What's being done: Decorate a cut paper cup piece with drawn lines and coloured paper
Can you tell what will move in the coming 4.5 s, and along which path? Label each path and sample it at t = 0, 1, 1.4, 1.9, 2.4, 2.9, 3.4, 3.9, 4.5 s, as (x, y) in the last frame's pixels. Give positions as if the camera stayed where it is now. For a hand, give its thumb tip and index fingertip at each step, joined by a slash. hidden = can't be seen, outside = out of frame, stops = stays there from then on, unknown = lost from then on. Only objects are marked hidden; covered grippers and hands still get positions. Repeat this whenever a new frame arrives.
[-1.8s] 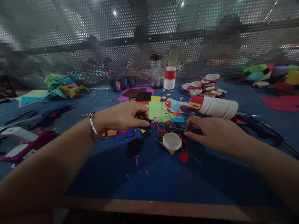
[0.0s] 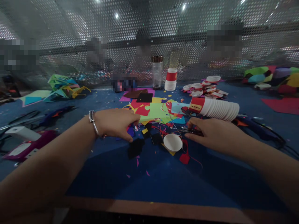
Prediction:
purple paper sheet: (130, 131) (126, 118) (155, 101) (162, 103) (169, 108) (165, 116) (169, 101) (163, 109) (155, 103)
small dark thread snips: (192, 130) (192, 129) (193, 122) (193, 113) (190, 113) (185, 112) (190, 107) (189, 108) (185, 108)
left hand: (131, 139)/(133, 127) (131, 108)/(127, 108) (148, 108)/(148, 97) (167, 114)/(167, 109) (179, 127)/(174, 115) (178, 119)/(166, 115) (171, 119)/(157, 114) (174, 118)/(168, 124) (166, 108)/(161, 121)
right hand: (187, 133)/(190, 129) (187, 133)/(191, 130) (185, 126)/(190, 125) (183, 114)/(186, 117) (180, 118)/(181, 120) (178, 119)/(180, 122) (183, 113)/(188, 118) (180, 115)/(184, 121) (187, 108)/(186, 121)

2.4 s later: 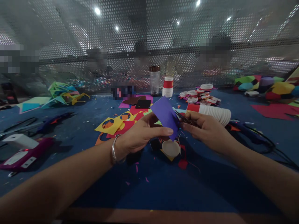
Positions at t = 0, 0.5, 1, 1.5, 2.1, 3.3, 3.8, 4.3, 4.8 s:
purple paper sheet: (165, 116) (163, 122) (166, 109) (161, 116) (154, 110) (159, 115) (159, 115) (162, 121) (165, 121)
small dark thread snips: (185, 119) (180, 119) (185, 113) (184, 114) (181, 115) (180, 127) (181, 130) hidden hidden
left hand: (175, 133)/(171, 121) (174, 125)/(164, 121) (169, 125)/(155, 120) (171, 124)/(166, 130) (163, 115)/(159, 127) (170, 121)/(167, 130) (172, 123)/(165, 136) (176, 127)/(169, 137) (165, 114)/(162, 116)
right hand: (176, 124)/(178, 126) (175, 125)/(177, 128) (179, 119)/(184, 124) (176, 121)/(180, 126) (182, 114)/(182, 126) (179, 119)/(182, 135) (178, 120)/(183, 137) (178, 121)/(181, 139) (180, 120)/(190, 138)

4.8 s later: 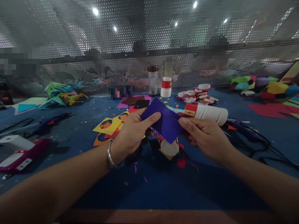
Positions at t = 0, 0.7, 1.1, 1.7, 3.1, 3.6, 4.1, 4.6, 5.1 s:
purple paper sheet: (164, 120) (165, 121) (166, 123) (170, 128) (177, 144) (179, 146) (173, 147) (158, 141) (168, 173)
small dark thread snips: hidden hidden hidden hidden hidden hidden hidden (191, 116) (175, 130)
left hand: (163, 113)/(160, 116) (169, 118)/(161, 116) (172, 121)/(161, 124) (173, 125)/(166, 125) (179, 132)/(174, 139) (178, 133)/(172, 140) (168, 131)/(166, 136) (162, 129)/(160, 130) (172, 140)/(171, 149)
right hand: (178, 119)/(188, 137) (176, 119)/(179, 136) (172, 120)/(178, 136) (175, 120)/(180, 136) (173, 125)/(175, 141) (172, 125)/(172, 141) (173, 123)/(179, 141) (178, 120)/(186, 128) (169, 140)/(179, 147)

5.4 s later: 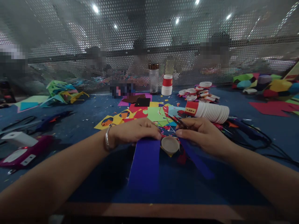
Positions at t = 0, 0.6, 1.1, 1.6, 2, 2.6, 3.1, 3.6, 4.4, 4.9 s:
purple paper sheet: (145, 163) (134, 130) stops
narrow purple paper strip: (196, 159) (183, 143) (176, 135) (178, 140) (180, 141) (178, 140) (177, 142) (173, 130) (172, 131) (161, 117)
small dark thread snips: (178, 123) (180, 115) (176, 116) (177, 119) (176, 119) (178, 116) (178, 114) (178, 118) (178, 115) (179, 116)
left hand: (164, 138)/(150, 143) (180, 131)/(173, 130) (180, 128)/(167, 134) (185, 135)/(172, 136) (187, 136)/(173, 138) (182, 130)/(168, 134) (182, 131)/(170, 132) (177, 133)/(175, 133) (175, 128)/(166, 118) (164, 116)/(156, 106)
right hand: (172, 133)/(184, 139) (172, 122)/(184, 132) (175, 117)/(186, 134) (173, 120)/(182, 135) (172, 122)/(183, 137) (175, 119)/(184, 134) (176, 117)/(185, 131) (172, 122)/(181, 135) (175, 117)/(184, 130) (171, 121)/(177, 126)

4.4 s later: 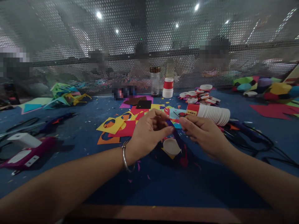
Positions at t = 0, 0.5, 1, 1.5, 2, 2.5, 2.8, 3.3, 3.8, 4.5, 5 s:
narrow purple paper strip: (175, 133) (164, 119) (174, 128) (176, 137) (179, 142) (174, 139) (172, 139) (168, 135) (167, 132) (172, 128) (169, 120)
small dark thread snips: (180, 118) (181, 118) (182, 118) (180, 120) (178, 121) (180, 123) (180, 124) (180, 124) (179, 125) (179, 123) (182, 120)
left hand: (178, 130)/(168, 120) (166, 118)/(158, 108) (176, 133)/(173, 134) (185, 135)/(173, 134) (187, 136)/(176, 138) (186, 137)/(173, 136) (184, 137)/(172, 134) (175, 133)/(169, 132) (175, 132)/(168, 131) (172, 132)/(167, 131) (167, 121)/(163, 121)
right hand: (177, 119)/(186, 132) (174, 123)/(179, 128) (173, 126)/(180, 130) (176, 124)/(183, 135) (175, 125)/(185, 139) (177, 124)/(187, 138) (178, 125)/(187, 138) (180, 124)/(189, 138) (178, 126)/(188, 138) (178, 126)/(192, 140) (181, 122)/(191, 138)

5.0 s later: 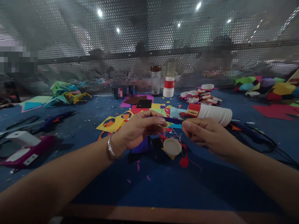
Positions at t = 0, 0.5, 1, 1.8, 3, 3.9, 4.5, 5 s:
narrow purple paper strip: (169, 119) (161, 120) (163, 122) (162, 115) (163, 115) (163, 114) (161, 116) (161, 117)
small dark thread snips: (183, 120) (180, 120) (180, 119) (178, 124) stops
left hand: (167, 121)/(163, 120) (174, 124)/(172, 126) (176, 123)/(175, 125) (173, 123)/(165, 124) (173, 122)/(167, 126) (176, 124)/(166, 126) (179, 125)/(168, 124) (177, 127)/(166, 127)
right hand: (181, 122)/(191, 138) (180, 123)/(190, 138) (181, 120)/(188, 136) (176, 126)/(189, 139) (177, 125)/(191, 140) (177, 125)/(188, 141) (177, 125)/(189, 140) (178, 127)/(191, 141)

